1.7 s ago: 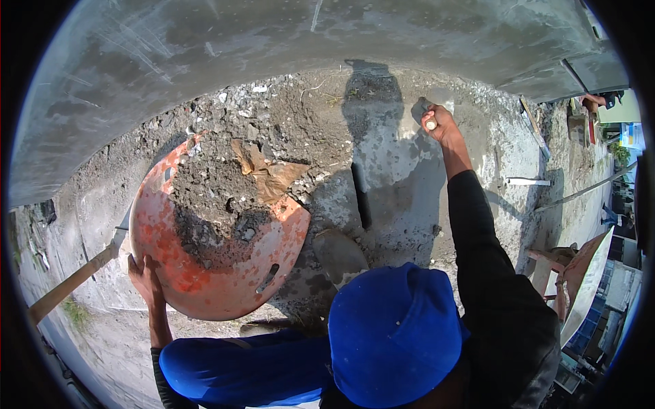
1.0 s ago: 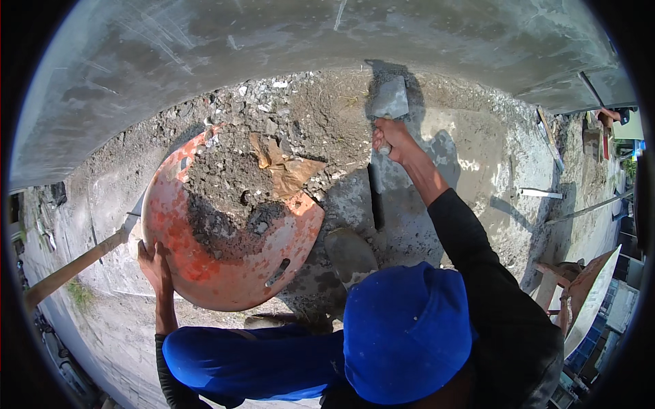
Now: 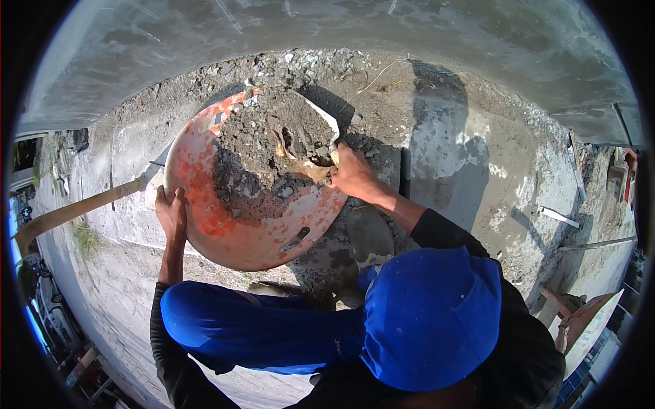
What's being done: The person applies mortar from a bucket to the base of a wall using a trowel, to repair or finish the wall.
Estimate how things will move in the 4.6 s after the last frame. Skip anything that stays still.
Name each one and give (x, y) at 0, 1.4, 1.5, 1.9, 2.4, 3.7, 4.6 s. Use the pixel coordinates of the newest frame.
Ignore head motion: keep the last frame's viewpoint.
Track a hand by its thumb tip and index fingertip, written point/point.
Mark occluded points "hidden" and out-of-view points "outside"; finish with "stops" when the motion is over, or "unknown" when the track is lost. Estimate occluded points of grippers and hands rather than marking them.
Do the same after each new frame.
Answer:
metal trowel with wooden handle: (327, 125) (302, 162) (337, 122) (365, 62) (351, 48) (366, 75) (359, 65)
orange plastic scoop pan: (254, 182) (241, 193) stops
left hand: (178, 189)/(176, 192) (174, 213)/(165, 202) (173, 225)/(164, 215) (174, 219)/(169, 212) (173, 218)/(161, 208) stops
right hand: (333, 170)/(340, 156) (335, 201)/(336, 180) (359, 162)/(362, 142) (392, 94)/(393, 81) (386, 81)/(380, 62) (394, 101)/(387, 85) (391, 93)/(391, 82)

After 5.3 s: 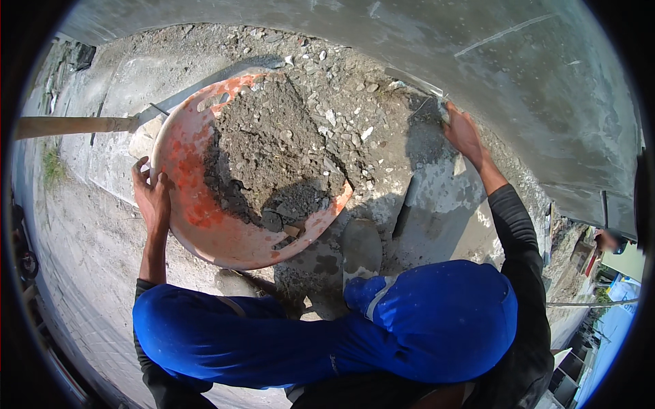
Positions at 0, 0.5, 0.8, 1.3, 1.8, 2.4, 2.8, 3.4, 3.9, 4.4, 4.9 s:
metal trowel with wooden handle: (428, 90) (410, 105) (409, 80) (346, 127) (366, 64) (347, 108) (357, 70) (452, 152) (346, 134) (395, 219) (380, 164)
left hand: (160, 177)/(147, 161) (160, 174)/(148, 159) (163, 174)/(149, 158) (160, 168)/(148, 155) (161, 174)/(147, 154) (163, 173)/(160, 156) (164, 169)/(160, 152) (160, 168)/(156, 153) (158, 170)/(154, 152) (160, 174)/(156, 156) (159, 177)/(156, 158)
right hand: (446, 121)/(447, 110) (421, 152)/(419, 148) (429, 113)/(431, 101) (362, 172)/(366, 152) (389, 97)/(388, 78) (371, 141)/(370, 120) (380, 105)/(381, 102) (432, 178)/(435, 179) (340, 181)/(349, 165) (413, 254)/(419, 240) (391, 210)/(402, 191)

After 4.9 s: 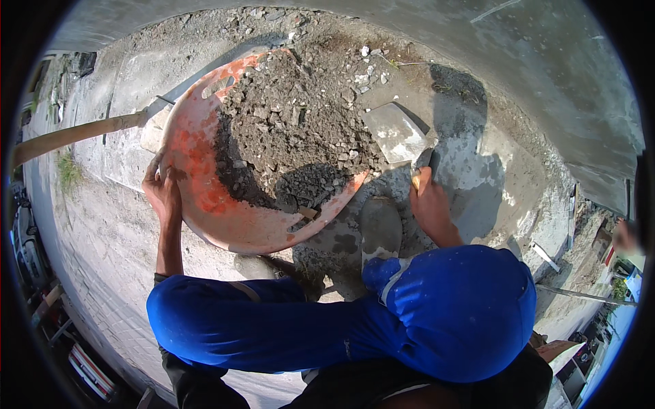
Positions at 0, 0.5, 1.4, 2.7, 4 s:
metal trowel with wooden handle: (399, 139) (419, 155) (401, 122) (448, 116) (461, 155)
right hand: (412, 188)/(423, 167) (426, 201)/(436, 185) (418, 164)/(425, 145) (435, 161)/(448, 152) (451, 192)/(462, 183)

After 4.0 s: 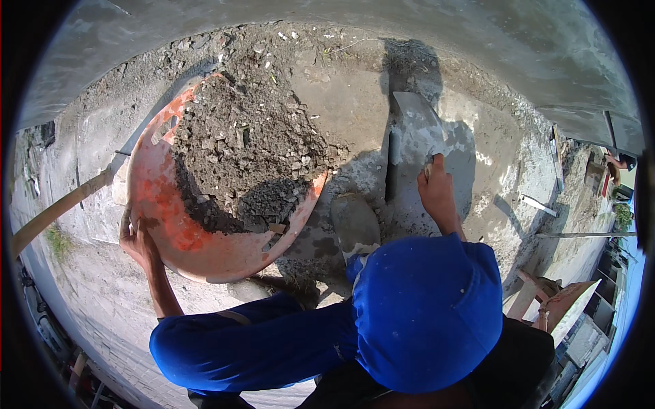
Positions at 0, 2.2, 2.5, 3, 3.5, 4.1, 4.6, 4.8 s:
metal trowel with wooden handle: (422, 128) (281, 122) (336, 87) stops
orange plastic scoop pan: (222, 184) (220, 180) (225, 182) (233, 188) (226, 244) outside (503, 365) (514, 350)
left hand: (142, 214)/(132, 200) (143, 214)/(133, 196) (146, 152)/(129, 130) (174, 134)/(162, 137) (159, 208)/(150, 212) unknown
right hand: (421, 169)/(431, 156) (311, 166)/(312, 146) (351, 149)/(360, 138) (301, 216)/(300, 218) (337, 274)/(338, 276) outside (517, 384)/(517, 378) (512, 372)/(510, 372)

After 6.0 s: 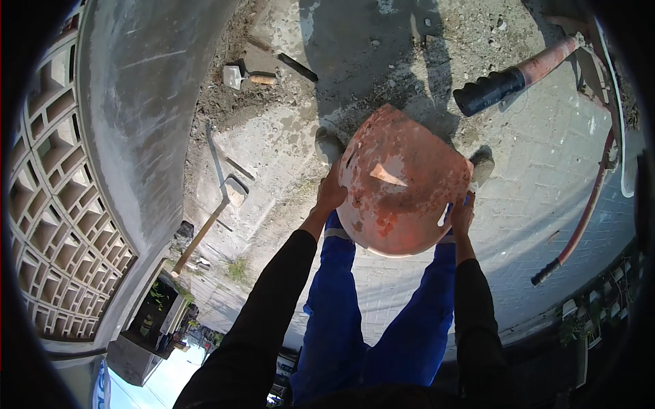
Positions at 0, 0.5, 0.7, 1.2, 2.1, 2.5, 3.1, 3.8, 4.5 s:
metal trowel with wooden handle: (242, 77) (242, 77) (252, 77) (317, 115) (538, 137) (530, 146) (521, 103) (493, 77) (494, 69)
orange plastic scoop pan: (403, 182) (422, 159) (422, 159) (422, 159) (411, 152) (407, 148) (401, 152) (406, 152) (408, 150)
flat brown cardboard piece: hidden hidden hidden hidden hidden hidden hidden (461, 83) (473, 68)
left hand: (348, 186)/(344, 155) (310, 82)/(290, 76) (289, 74)/(275, 70) (341, 162)/(335, 151) (368, 182)/(356, 171) (360, 172)/(352, 163) (352, 179)/(352, 177) (359, 180)/(358, 177) (363, 179)/(361, 174)
right hand: (467, 197)/(472, 191) (455, 221)/(456, 214) (432, 230)/(433, 223) (352, 173)/(366, 165) (527, 136)/(524, 139) (515, 153)/(513, 153) (527, 97)/(528, 101) (498, 92)/(504, 87) (495, 68)/(494, 61)

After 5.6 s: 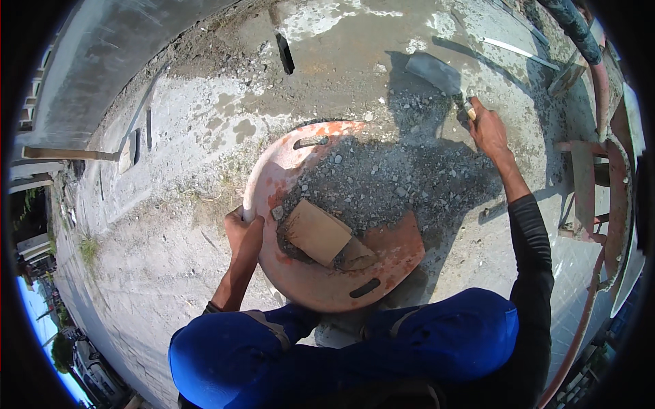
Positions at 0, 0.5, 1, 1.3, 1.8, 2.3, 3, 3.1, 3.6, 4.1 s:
metal trowel with wooden handle: (442, 79) (405, 94) (421, 39) (428, 114) (353, 106) (231, 52) (209, 71) (216, 36) (191, 103) (146, 205)
orange plastic scoop pan: (333, 217) (330, 215) (325, 219) (327, 218) (310, 207) stops
left hand: (258, 217)/(259, 217) (260, 217)/(260, 220) (258, 224)/(257, 228) (262, 219)/(263, 220) (215, 182)/(211, 183) (215, 171)/(192, 177) (221, 161)/(197, 167) (227, 143)/(203, 149) unknown
right hand: (473, 120)/(472, 101) (453, 100)/(434, 87) (450, 70)/(447, 60) (471, 121)/(459, 106) (397, 122)/(396, 109) (252, 65)/(257, 52) (231, 72)/(240, 62) (231, 47)/(245, 41) (202, 131)/(213, 117) (159, 211)/(168, 201)

